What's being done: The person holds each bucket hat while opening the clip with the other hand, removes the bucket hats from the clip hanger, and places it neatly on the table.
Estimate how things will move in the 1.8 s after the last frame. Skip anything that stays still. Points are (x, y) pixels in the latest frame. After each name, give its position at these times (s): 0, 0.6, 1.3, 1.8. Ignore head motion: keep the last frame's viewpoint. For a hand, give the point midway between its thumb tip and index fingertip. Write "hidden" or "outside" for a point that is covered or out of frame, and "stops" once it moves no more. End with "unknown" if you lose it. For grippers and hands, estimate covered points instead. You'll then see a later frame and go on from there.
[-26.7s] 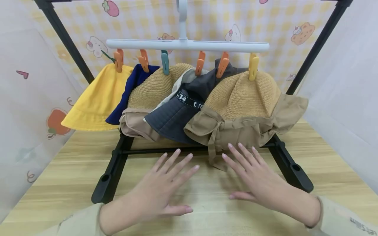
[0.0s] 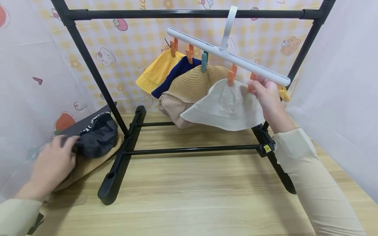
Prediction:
dark gray lettered bucket hat: (86, 136) (76, 142) (81, 149) (81, 149)
left hand: (73, 147) (107, 146) (162, 118) (215, 81)

